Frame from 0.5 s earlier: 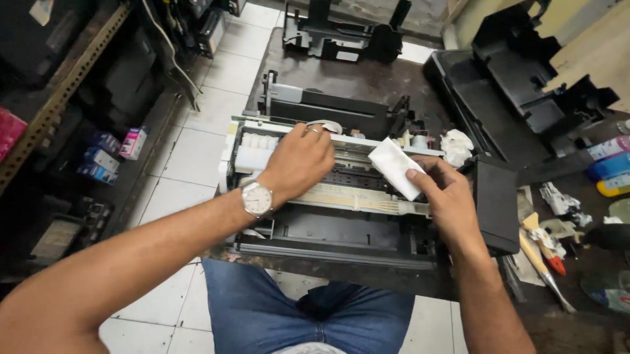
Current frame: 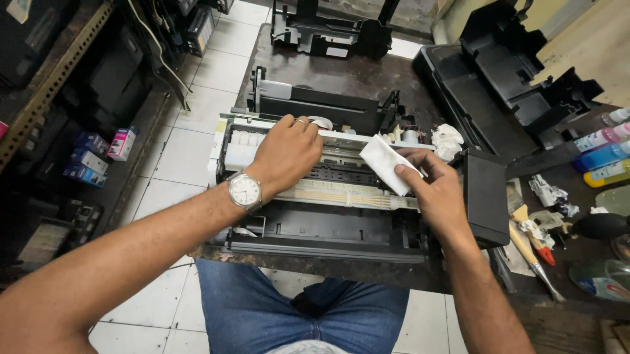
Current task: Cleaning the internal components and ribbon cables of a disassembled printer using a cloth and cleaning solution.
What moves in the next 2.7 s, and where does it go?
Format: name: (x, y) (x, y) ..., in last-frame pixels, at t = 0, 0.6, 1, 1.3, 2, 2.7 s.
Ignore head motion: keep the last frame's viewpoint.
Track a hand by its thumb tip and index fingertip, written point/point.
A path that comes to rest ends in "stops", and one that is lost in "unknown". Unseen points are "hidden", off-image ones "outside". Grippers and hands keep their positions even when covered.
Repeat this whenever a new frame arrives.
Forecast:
folded white cloth: (388, 164) (339, 148) (323, 159) (321, 156) (366, 160) (410, 168)
right hand: (396, 168)/(402, 170) (337, 167)/(346, 160) (313, 167)/(325, 160) (318, 161)/(321, 151) (376, 160)/(372, 158) (422, 163)/(422, 168)

